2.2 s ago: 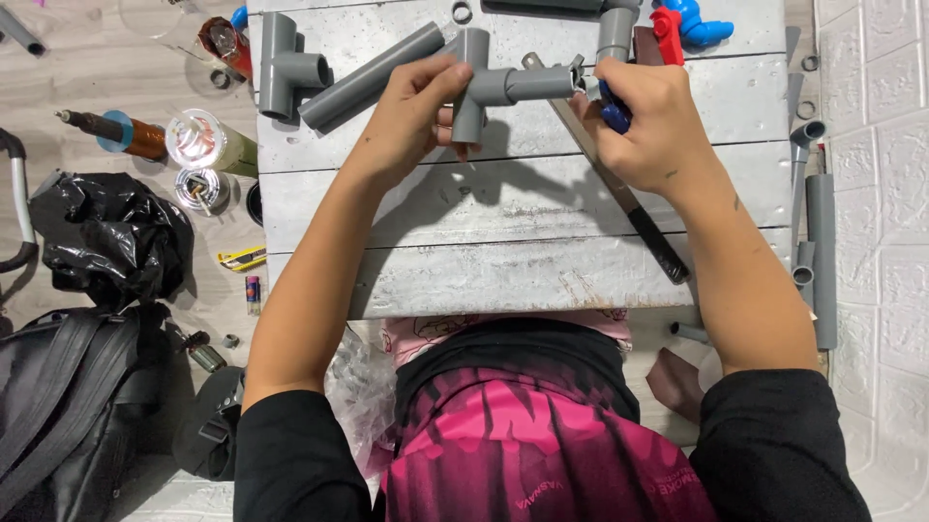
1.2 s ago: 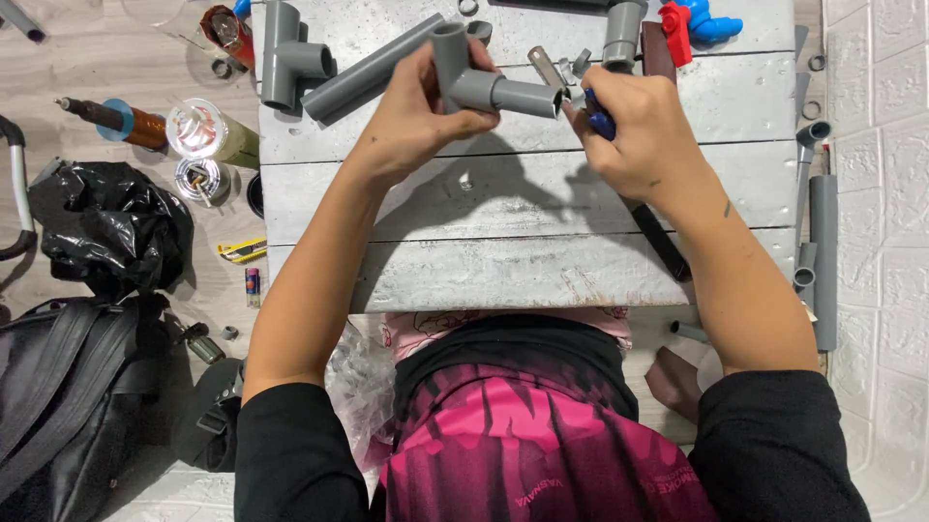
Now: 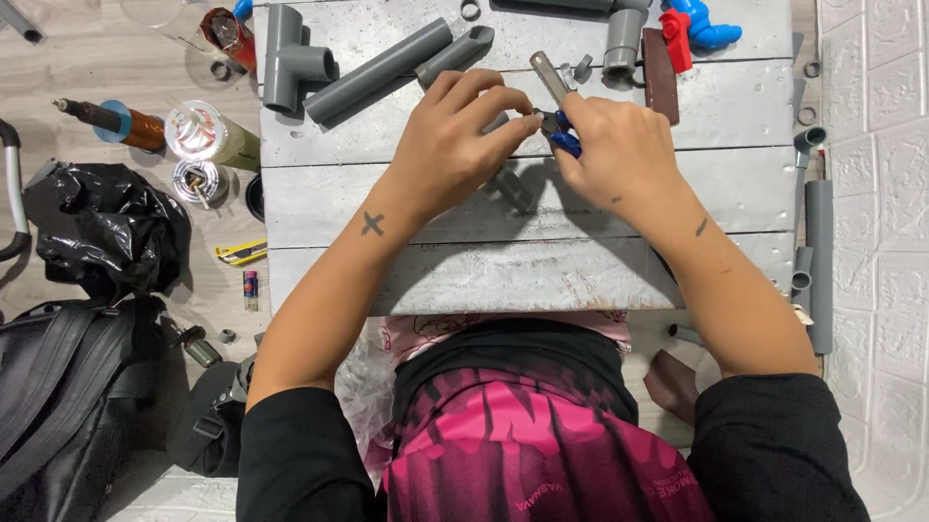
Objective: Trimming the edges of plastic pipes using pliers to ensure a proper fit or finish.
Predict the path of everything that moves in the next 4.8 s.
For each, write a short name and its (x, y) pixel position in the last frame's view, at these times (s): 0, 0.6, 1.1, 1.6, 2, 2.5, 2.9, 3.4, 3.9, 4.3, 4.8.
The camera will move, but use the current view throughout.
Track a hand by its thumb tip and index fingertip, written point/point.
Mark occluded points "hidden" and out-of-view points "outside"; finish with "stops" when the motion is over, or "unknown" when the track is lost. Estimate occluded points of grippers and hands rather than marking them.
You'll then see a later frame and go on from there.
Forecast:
blue-handled cutting pliers: (562, 133) (582, 123) (574, 136) (568, 104) (565, 110) (556, 112) (558, 112) (555, 132) (559, 140) (558, 119) (553, 121)
small gray plastic pipe fragment: (539, 116) (526, 98) (539, 113) (519, 91) (517, 94) (516, 95) (521, 94) (521, 113) stops
left hand: (517, 110)/(530, 118) (520, 97)/(520, 96) (532, 110)/(531, 105) (513, 90)/(509, 95) (515, 90)/(509, 100) (508, 91)/(492, 105) (521, 96)/(516, 137) (513, 125)/(495, 156) (519, 124)/(487, 151) (516, 128)/(501, 155) (518, 128)/(499, 149)
right hand: (566, 144)/(583, 129) (545, 110)/(558, 102) (538, 121)/(547, 110) (569, 108)/(582, 33) (572, 102)/(583, 34) (566, 109)/(583, 40) (581, 117)/(590, 116) (570, 152)/(581, 130) (532, 162)/(578, 179) (543, 120)/(566, 101) (575, 124)/(583, 103)

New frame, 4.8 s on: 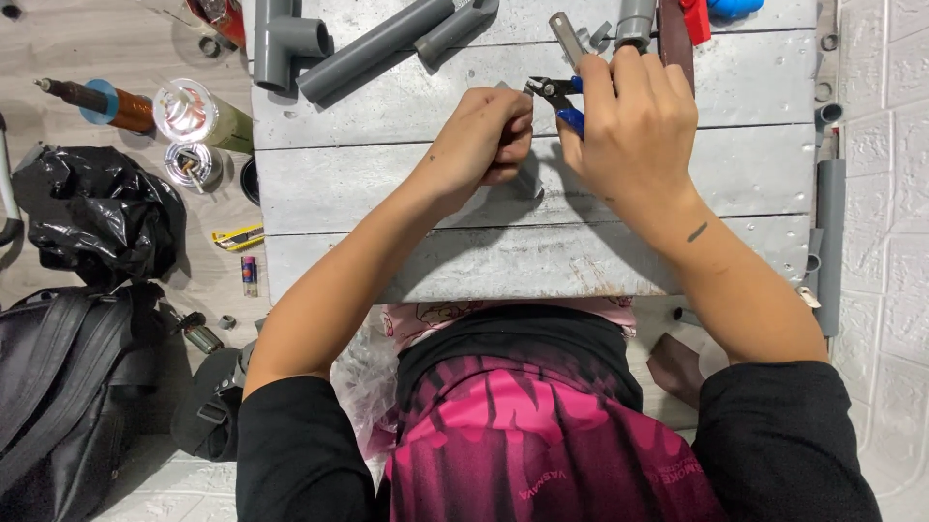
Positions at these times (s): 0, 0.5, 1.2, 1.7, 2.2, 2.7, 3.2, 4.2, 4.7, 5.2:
blue-handled cutting pliers: (563, 99) (561, 101) (560, 105) (574, 112) (575, 100) (579, 94) (575, 102) (573, 103) (573, 109) (571, 124)
left hand: (526, 106)/(505, 130) (527, 106)/(505, 127) (529, 107)/(506, 130) (537, 91)/(515, 129) (533, 82)/(504, 134) (540, 105)/(514, 131) (536, 111)/(511, 144) (537, 107)/(509, 144) (541, 105)/(502, 150) (531, 95)/(517, 145)
right hand: (586, 101)/(596, 79) (564, 101)/(595, 74) (588, 116)/(601, 120) (547, 122)/(604, 138) (550, 110)/(579, 98) (586, 111)/(590, 78) (586, 106)/(591, 83) (568, 108)/(592, 93) (556, 105)/(600, 106) (546, 128)/(580, 148)

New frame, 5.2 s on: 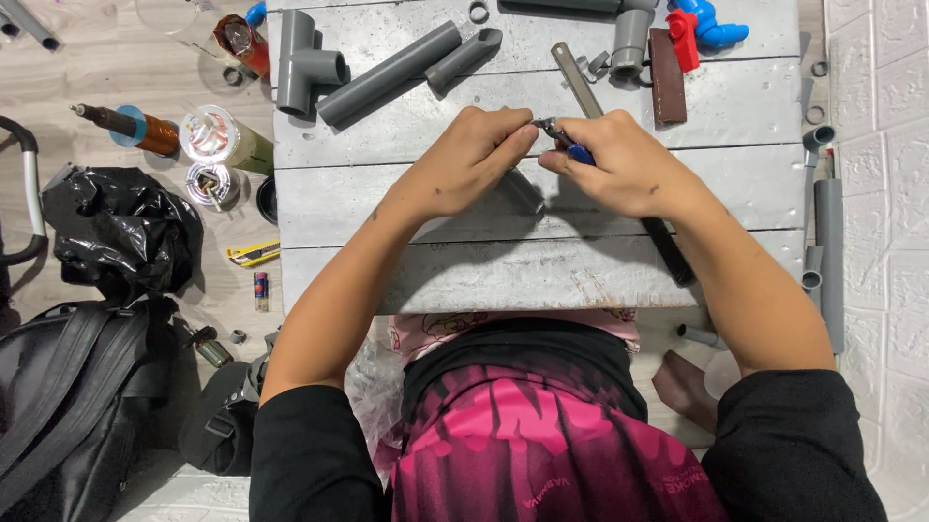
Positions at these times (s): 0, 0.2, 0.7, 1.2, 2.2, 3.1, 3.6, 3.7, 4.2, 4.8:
blue-handled cutting pliers: (569, 145) (570, 154) (573, 142) (574, 138) (579, 116) (575, 124) stops
small gray plastic pipe fragment: (540, 123) (540, 132) (535, 120) (542, 112) (519, 108) (528, 115) (530, 117) stops
left hand: (530, 119)/(518, 164) (534, 126)/(517, 172) (538, 125)/(519, 163) (532, 120)/(530, 152) (477, 125)/(490, 127) (501, 121)/(500, 128) (510, 120)/(508, 127) (516, 120)/(506, 128) (520, 110)/(525, 116) (524, 118)/(525, 117)
right hand: (546, 149)/(577, 168) (538, 162)/(586, 184) (547, 149)/(574, 170) (543, 142)/(576, 159) (595, 122)/(587, 75) (585, 128)/(570, 79) (600, 138)/(596, 115) (602, 144)/(600, 121) (598, 133)/(589, 93) (590, 131)/(588, 101)

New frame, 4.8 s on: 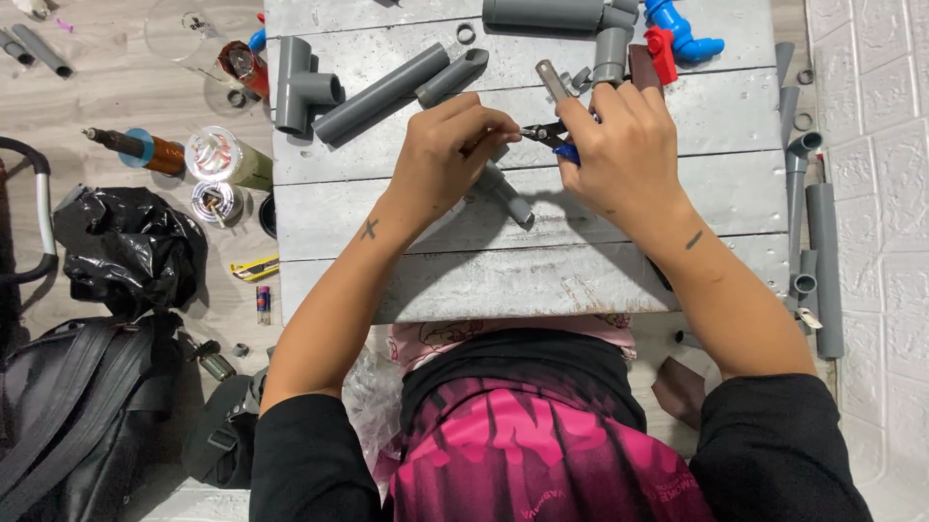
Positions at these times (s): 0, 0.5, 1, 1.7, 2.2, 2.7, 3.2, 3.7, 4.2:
blue-handled cutting pliers: (559, 139) (566, 140) (560, 144) (570, 122) (567, 127) (566, 130) (566, 137) (564, 142) (566, 134)
small gray plastic pipe fragment: (520, 133) (531, 125) (533, 116) (517, 119) (520, 123) (523, 127) stops
left hand: (511, 131)/(511, 131) (532, 139)/(523, 104) (536, 132)/(531, 129) (510, 128)/(514, 125) (511, 130)/(518, 123) (514, 132)/(513, 135) stops
right hand: (577, 142)/(572, 114) (585, 152)/(585, 135) (550, 151)/(552, 157) (583, 122)/(578, 81) (583, 125)/(576, 77) (582, 119)/(572, 78) (607, 130)/(595, 118) (608, 150)/(609, 142) (604, 132)/(586, 91)

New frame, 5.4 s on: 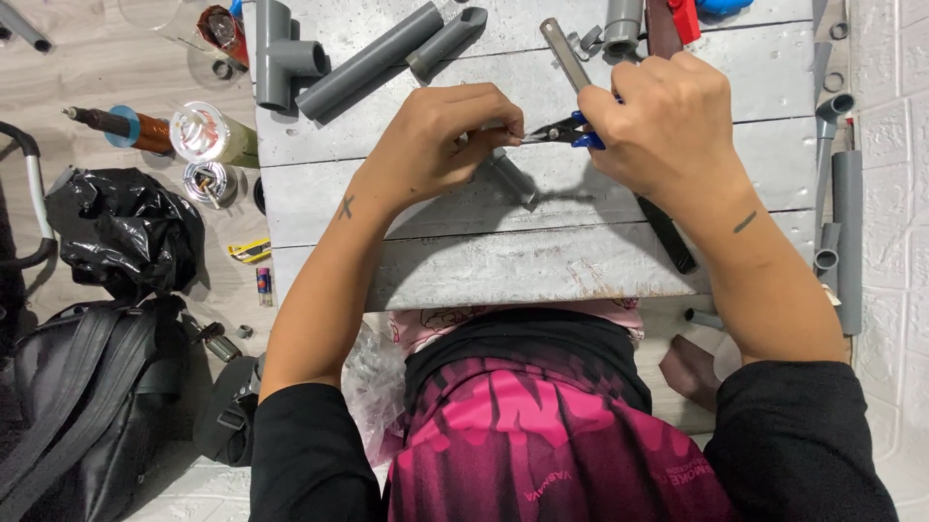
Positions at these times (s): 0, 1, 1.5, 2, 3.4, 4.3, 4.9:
blue-handled cutting pliers: (572, 130) (565, 122) (567, 130) (565, 125) (577, 114) (593, 109) (577, 114)
small gray plastic pipe fragment: (523, 141) (519, 123) (521, 126) (517, 123) (527, 117) (543, 105) (539, 104)
left hand: (511, 129)/(511, 135) (508, 119)/(509, 124) (516, 120)/(515, 122) (496, 106)/(508, 121) (519, 123)/(501, 114) (535, 119)/(530, 116) (533, 112)/(532, 104)
right hand: (632, 115)/(623, 124) (609, 119)/(591, 78) (605, 131)/(609, 126) (593, 130)/(600, 112) (588, 109)/(595, 65) (596, 108)/(599, 100) (562, 123)/(557, 92)

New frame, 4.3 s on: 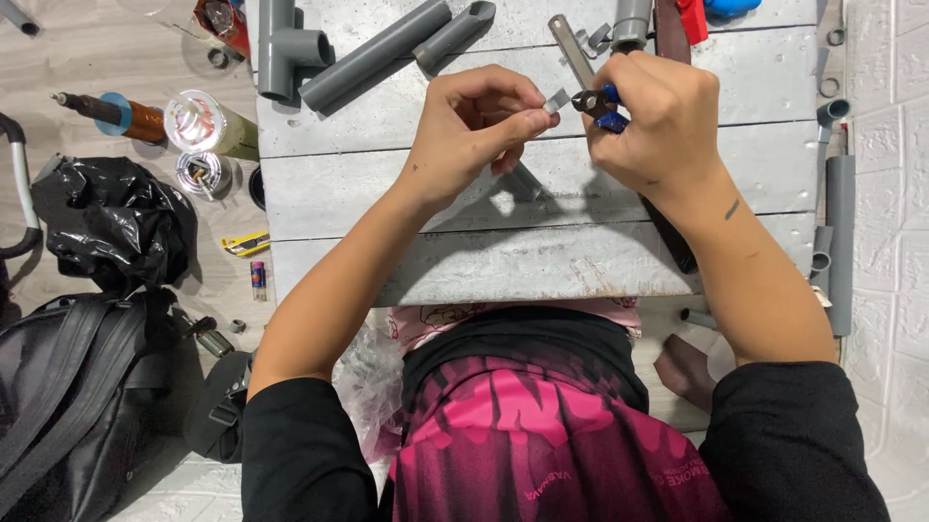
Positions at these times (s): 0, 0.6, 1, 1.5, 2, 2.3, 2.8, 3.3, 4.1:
blue-handled cutting pliers: (601, 107) (586, 112) (585, 123) (586, 124) (578, 130) (578, 123) (582, 119) (582, 111) (583, 108)
right hand: (604, 106)/(607, 99) (571, 121)/(567, 90) (569, 124)/(566, 106) (573, 132)/(564, 122) (562, 133)/(551, 109) (564, 134)/(562, 143) (563, 126)/(562, 84) (571, 126)/(576, 63) (572, 130)/(576, 71)

